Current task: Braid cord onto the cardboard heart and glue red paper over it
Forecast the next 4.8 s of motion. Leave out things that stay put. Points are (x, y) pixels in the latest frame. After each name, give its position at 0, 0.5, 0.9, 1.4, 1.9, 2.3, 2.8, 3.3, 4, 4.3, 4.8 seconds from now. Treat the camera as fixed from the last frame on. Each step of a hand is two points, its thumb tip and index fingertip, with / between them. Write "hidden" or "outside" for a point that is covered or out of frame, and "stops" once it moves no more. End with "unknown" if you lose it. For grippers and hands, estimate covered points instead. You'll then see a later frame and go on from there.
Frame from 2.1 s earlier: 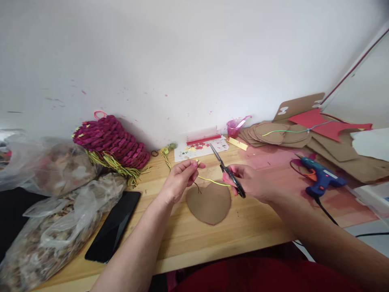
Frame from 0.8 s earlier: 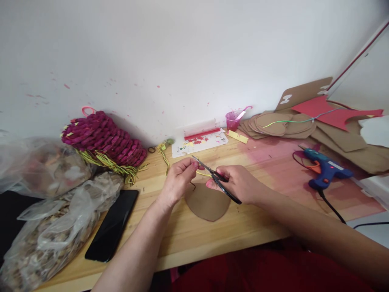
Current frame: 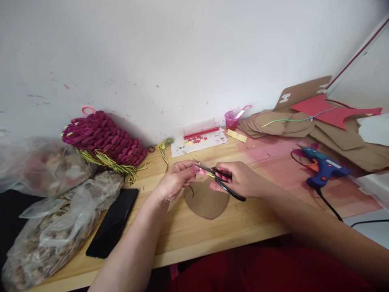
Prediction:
black-handled scissors: (219, 178) (219, 179) (219, 178) (220, 166) (216, 171) (253, 159) (257, 163) (264, 164) stops
yellow and brown cord tassel: (191, 187) (190, 187) (190, 187) (185, 164) (184, 168) (186, 170) (179, 157) (196, 173) (212, 225) (211, 209) (211, 209)
brown cardboard heart: (207, 199) (207, 199) (207, 199) (207, 199) (207, 199) (207, 199) (207, 199) (207, 199) (206, 194) (204, 191) (203, 191)
left hand: (201, 167)/(203, 173) (200, 166)/(199, 175) (199, 165)/(197, 174) (196, 158)/(192, 162) (198, 164)/(194, 170) (192, 173)/(191, 170) (187, 155)/(187, 160) (187, 156)/(207, 169) (203, 214)/(209, 185) (202, 204)/(209, 184) (198, 193)/(210, 179)
right hand: (211, 189)/(225, 181) (211, 190)/(227, 184) (210, 185)/(228, 183) (216, 170)/(230, 170) (219, 174)/(221, 167) (253, 163)/(266, 167) (259, 164)/(268, 162) (204, 183)/(209, 189) (216, 204)/(217, 214) (211, 189)/(213, 197) (216, 198)/(211, 201)

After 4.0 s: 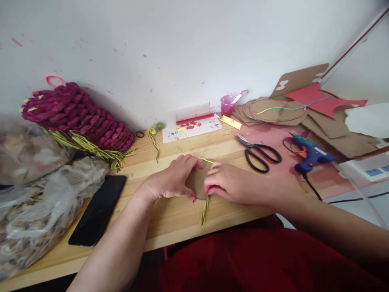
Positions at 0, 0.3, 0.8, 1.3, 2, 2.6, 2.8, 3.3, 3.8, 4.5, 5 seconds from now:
short yellow cord: (207, 160) (207, 160) (207, 160) (207, 160) (196, 155) (195, 153) (197, 148) (201, 150) (203, 153) (200, 147) (190, 139)
yellow and brown cord tassel: (205, 209) (203, 194) (203, 195) (205, 205) stops
left hand: (196, 199)/(202, 172) (195, 190)/(203, 171) (191, 179)/(204, 165) (182, 161)/(190, 163) (170, 145)/(180, 135) (192, 146)/(196, 147) (197, 149)/(201, 148) (206, 159)/(206, 159) (212, 162)/(210, 163) (206, 157)/(205, 159) (200, 149)/(201, 151)
right hand: (210, 189)/(210, 199) (205, 175)/(206, 183) (209, 184)/(204, 187) (211, 186)/(206, 190) (206, 156)/(208, 155) (202, 152)/(202, 151) (201, 150)/(201, 148) (201, 145)/(202, 144) (200, 145)/(202, 145) (202, 137)/(204, 145) (196, 156)/(197, 159)

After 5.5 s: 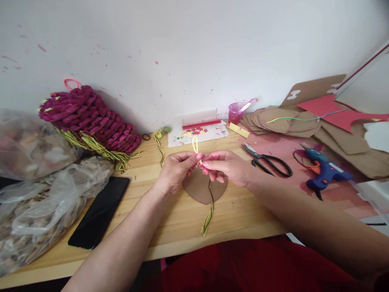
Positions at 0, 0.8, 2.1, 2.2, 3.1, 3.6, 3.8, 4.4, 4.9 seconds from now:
short yellow cord: (196, 148) (197, 149) (199, 150) (199, 150) (208, 160) (204, 159) (203, 158) (205, 160) (204, 162)
left hand: (205, 156)/(204, 158) (206, 157)/(206, 157) (208, 160)/(206, 159) (209, 159)/(206, 159) (211, 167)/(206, 173) (208, 166)/(203, 170) (207, 165)/(202, 167) (208, 168)/(201, 170) (206, 169)/(200, 171)
right hand: (201, 164)/(201, 168) (200, 166)/(204, 170) (201, 165)/(205, 169) (202, 166)/(204, 169) (200, 162)/(205, 163) (224, 164)/(232, 177) (275, 178)/(277, 179) (310, 171)/(331, 196) (311, 172)/(329, 197)

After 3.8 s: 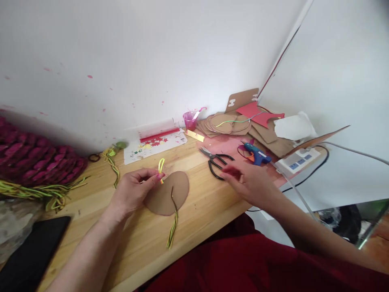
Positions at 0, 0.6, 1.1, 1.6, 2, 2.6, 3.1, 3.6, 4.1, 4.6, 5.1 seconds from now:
blue hot glue gun: (257, 155) (258, 157) (258, 158) (249, 170) (194, 162) (179, 148) (186, 158) (186, 163) (185, 168) stops
right hand: (222, 173)/(225, 174) (248, 160)/(263, 176) (248, 161)/(262, 177) (254, 180)/(252, 184) (195, 183)/(198, 183) (176, 156)/(186, 161) (183, 169)/(194, 173) unknown

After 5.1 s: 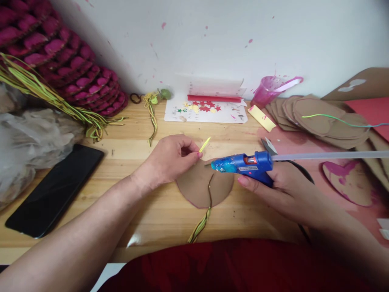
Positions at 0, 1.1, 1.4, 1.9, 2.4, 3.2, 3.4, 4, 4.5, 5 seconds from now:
short yellow cord: (204, 147) (205, 150) (205, 150) (207, 150) (210, 154) (209, 154) stops
left hand: (201, 155)/(199, 159) (204, 156)/(202, 161) (204, 155)/(202, 161) (209, 156)/(204, 160) (209, 158)/(208, 161) (205, 159)/(207, 159) (203, 160)/(207, 158) (200, 160)/(206, 159) (200, 160)/(203, 161) (200, 162)/(203, 162)
right hand: (240, 180)/(253, 189) (240, 184)/(258, 195) (241, 183)/(258, 193) (243, 172)/(267, 185) (246, 178)/(265, 187) (239, 178)/(254, 184) (241, 176)/(259, 186) (241, 175)/(263, 185) (242, 173)/(265, 183) (241, 172)/(266, 182)

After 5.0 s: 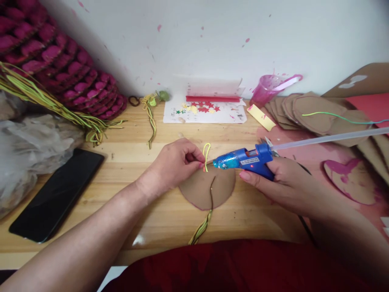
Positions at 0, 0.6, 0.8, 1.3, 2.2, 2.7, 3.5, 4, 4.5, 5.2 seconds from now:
left hand: (199, 163)/(203, 163) (200, 164)/(203, 161) (200, 165)/(203, 159) (199, 166)/(203, 163) (199, 167)/(203, 162) (199, 169)/(202, 162) (198, 171)/(202, 162) (199, 174)/(203, 156) (200, 173)/(209, 149) (200, 173)/(221, 144)
right hand: (240, 172)/(266, 182) (240, 173)/(267, 182) (242, 174)/(267, 184) (242, 176)/(263, 184) (241, 179)/(257, 184) (239, 178)/(255, 184) (239, 180)/(257, 187) (240, 173)/(264, 184) (239, 166)/(256, 179) (244, 168)/(248, 180)

